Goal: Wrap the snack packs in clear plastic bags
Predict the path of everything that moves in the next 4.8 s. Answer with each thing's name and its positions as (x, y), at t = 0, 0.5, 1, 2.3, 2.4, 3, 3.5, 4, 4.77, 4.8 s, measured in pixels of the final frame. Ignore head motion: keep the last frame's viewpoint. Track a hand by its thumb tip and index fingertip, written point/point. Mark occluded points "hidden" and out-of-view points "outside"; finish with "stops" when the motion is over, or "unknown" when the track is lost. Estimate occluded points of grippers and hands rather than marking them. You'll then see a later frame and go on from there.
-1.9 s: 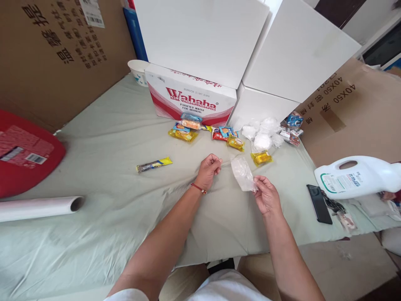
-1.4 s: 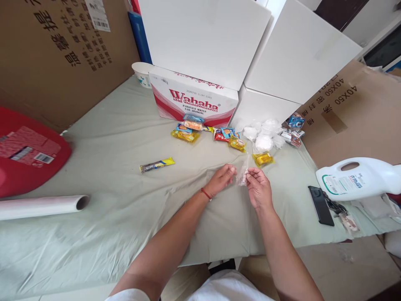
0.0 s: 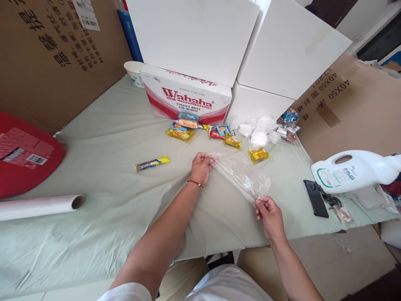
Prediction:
clear plastic wrap sheet: (241, 176) (245, 183) (230, 172) (230, 175) (228, 174) (227, 173) (225, 188) (228, 193) (223, 238) (225, 242)
left hand: (215, 155)/(208, 158) (219, 164)/(212, 163) (218, 161)/(213, 161) (219, 158)/(219, 159) (215, 152)/(216, 156) (211, 153)/(209, 160) (208, 155)/(204, 157) (213, 163)/(210, 161) (205, 197)/(191, 172) (209, 194)/(196, 174)
right hand: (256, 198)/(257, 200) (264, 175)/(263, 176) (232, 157)/(232, 158) (223, 161)/(222, 159) (223, 162)/(222, 161) (231, 193)/(226, 191) (236, 230)/(230, 226) (245, 176)/(246, 177) (232, 188)/(236, 189) (230, 188)/(234, 190)

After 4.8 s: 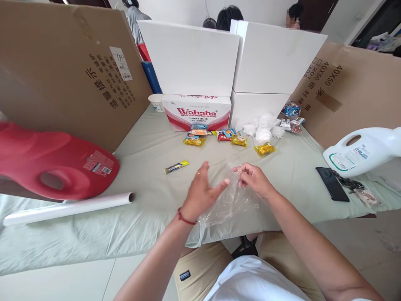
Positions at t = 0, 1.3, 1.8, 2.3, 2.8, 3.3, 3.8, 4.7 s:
clear plastic wrap sheet: (231, 196) (234, 181) (225, 177) (219, 176) stops
orange cracker pack: (199, 132) (199, 132) (199, 132) (199, 132) (199, 132) (196, 132) (218, 147) (216, 167)
left hand: (221, 179)/(209, 166) (217, 166)/(218, 163) (214, 164)/(213, 157) (209, 163)/(203, 156) (209, 164)/(203, 156) (209, 164)/(203, 156) (209, 164)/(203, 156) (206, 164)/(203, 156)
right hand: (237, 174)/(241, 176) (254, 166)/(254, 169) (237, 166)/(237, 157) (246, 152)/(244, 149) (224, 140)/(222, 136) (202, 133)/(200, 132) (225, 148)/(225, 150) (228, 174)/(223, 169)

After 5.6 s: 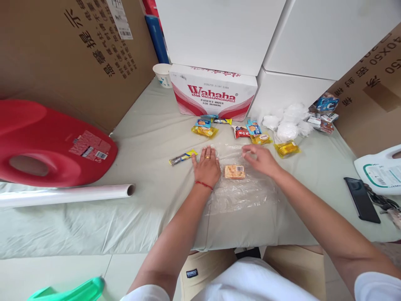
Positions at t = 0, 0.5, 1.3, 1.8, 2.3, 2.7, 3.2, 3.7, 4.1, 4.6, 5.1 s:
clear plastic wrap sheet: (239, 186) (239, 186) (239, 186) (239, 186) (239, 186) (239, 186) (239, 186) (239, 186) (236, 173) (234, 171) (237, 169)
red and white snack pack: (241, 132) (238, 131) (232, 170) (231, 171) (231, 174) (233, 174) (238, 176) (240, 173) (238, 171) (236, 173) (239, 173)
right hand: (243, 156)/(240, 150) (242, 134)/(238, 129) (232, 159)/(232, 161) (231, 180)/(223, 167) (232, 177)/(224, 166) (232, 178)/(226, 162) (248, 191)/(243, 172) (251, 198)/(244, 196) (244, 167)/(241, 170) (239, 165)/(237, 168) (240, 164)/(238, 168)

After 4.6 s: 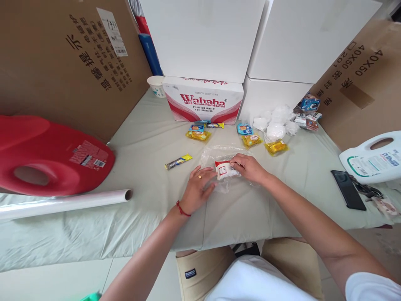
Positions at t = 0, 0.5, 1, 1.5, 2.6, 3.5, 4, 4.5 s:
clear plastic wrap sheet: (226, 169) (228, 167) (221, 168) (221, 166) (221, 164) (233, 161) (230, 161) (234, 162)
left hand: (214, 183)/(217, 175) (201, 188)/(220, 175) (202, 173)/(204, 177) (196, 180)/(194, 166) (189, 167)/(192, 164) (219, 170)/(225, 163) stops
right hand: (232, 164)/(230, 167) (232, 163)/(231, 167) (231, 164)/(230, 168) (229, 164)/(230, 168) (225, 167)/(228, 169) (248, 144)/(248, 146) (228, 145)/(228, 144) (249, 163)/(249, 165)

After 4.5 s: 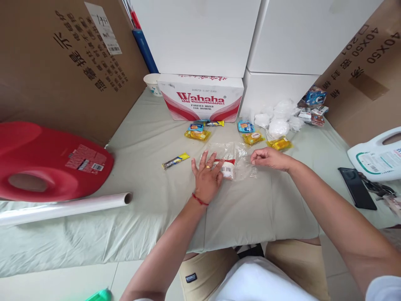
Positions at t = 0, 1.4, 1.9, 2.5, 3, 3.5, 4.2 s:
clear plastic wrap sheet: (234, 163) (234, 165) (226, 172) (219, 171) (215, 170) (214, 170) (218, 172)
red and white snack pack: (227, 169) (226, 170) (224, 170) (220, 171) stops
left hand: (218, 171)/(225, 161) (218, 172)/(224, 161) (219, 173)/(224, 164) (209, 161)/(203, 153) (196, 156)/(192, 160) (198, 169)/(197, 166) (202, 152)/(201, 156)
right hand: (250, 163)/(251, 164) (226, 153)/(228, 151) (226, 165)/(217, 164) (226, 173)/(215, 171) (225, 175)/(214, 173) (227, 173)/(215, 171) (222, 178)/(213, 174)

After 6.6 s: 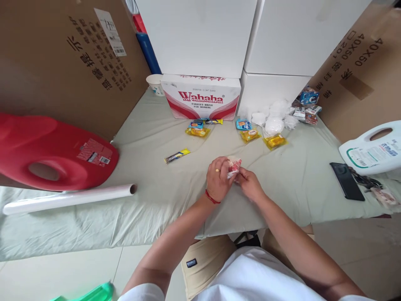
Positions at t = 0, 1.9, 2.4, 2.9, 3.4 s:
clear plastic wrap sheet: (234, 167) (317, 118) (311, 111) (310, 109) (304, 104)
orange cracker pack: (234, 161) (321, 116) (318, 112) (315, 108) hidden
red and white snack pack: (234, 171) (315, 122) (309, 112) (306, 109) (305, 105)
left hand: (236, 169)/(231, 162) (239, 156)/(242, 156) (240, 156)/(242, 157) (240, 154)/(243, 156) (236, 157)/(242, 156)
right hand: (235, 174)/(233, 176) (326, 117)/(320, 120) (303, 115)/(322, 111) (297, 110)/(312, 107) (296, 125)/(291, 127)

